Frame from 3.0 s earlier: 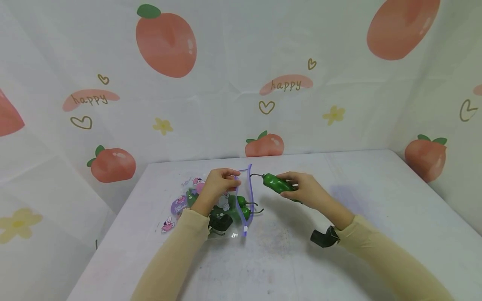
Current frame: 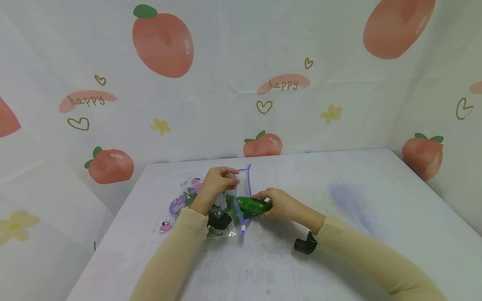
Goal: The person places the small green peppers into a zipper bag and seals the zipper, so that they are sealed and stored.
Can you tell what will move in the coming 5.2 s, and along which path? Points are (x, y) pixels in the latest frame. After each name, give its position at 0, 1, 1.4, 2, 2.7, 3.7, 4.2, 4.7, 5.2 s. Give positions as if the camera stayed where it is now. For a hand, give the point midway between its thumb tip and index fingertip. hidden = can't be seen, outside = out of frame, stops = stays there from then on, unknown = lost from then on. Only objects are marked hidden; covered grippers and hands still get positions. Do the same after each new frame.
small green pepper: (254, 206) (251, 207) (250, 208) (246, 209) (244, 209) (241, 209) stops
right hand: (255, 210) (253, 212) (252, 213) (248, 214) stops

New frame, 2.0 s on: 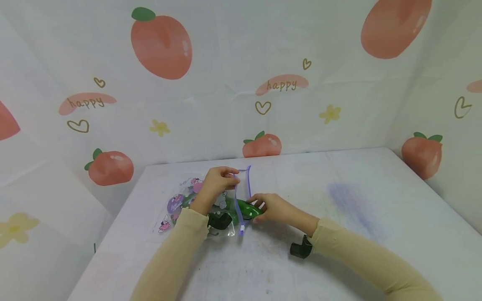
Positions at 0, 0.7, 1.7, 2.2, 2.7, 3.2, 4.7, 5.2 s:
small green pepper: (246, 209) (243, 209) (240, 210) (239, 210) (238, 210) stops

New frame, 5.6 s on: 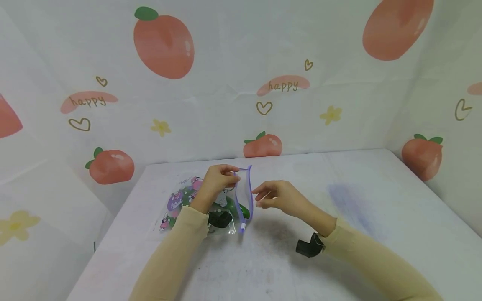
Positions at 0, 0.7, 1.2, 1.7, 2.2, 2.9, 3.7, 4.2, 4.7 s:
left hand: (237, 175) (238, 175) (239, 176) (238, 178) (232, 181) (236, 224) (243, 245) (242, 239) (242, 237)
right hand: (253, 202) (246, 238) (239, 234) (242, 233) stops

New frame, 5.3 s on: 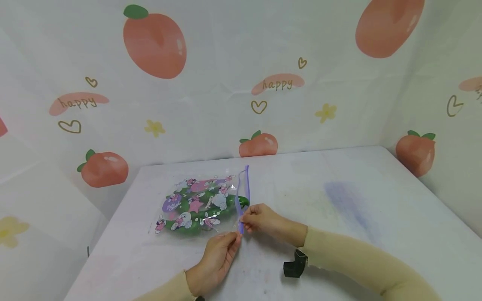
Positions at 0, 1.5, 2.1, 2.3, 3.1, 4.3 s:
clear cartoon-printed bag with purple zipper: (203, 204) (205, 205) (208, 205) (210, 204) stops
left hand: (237, 235) (240, 237) (241, 237) (243, 238) (247, 240) (180, 187)
right hand: (239, 223) (245, 193) (250, 181) (252, 178) (255, 173) (253, 185)

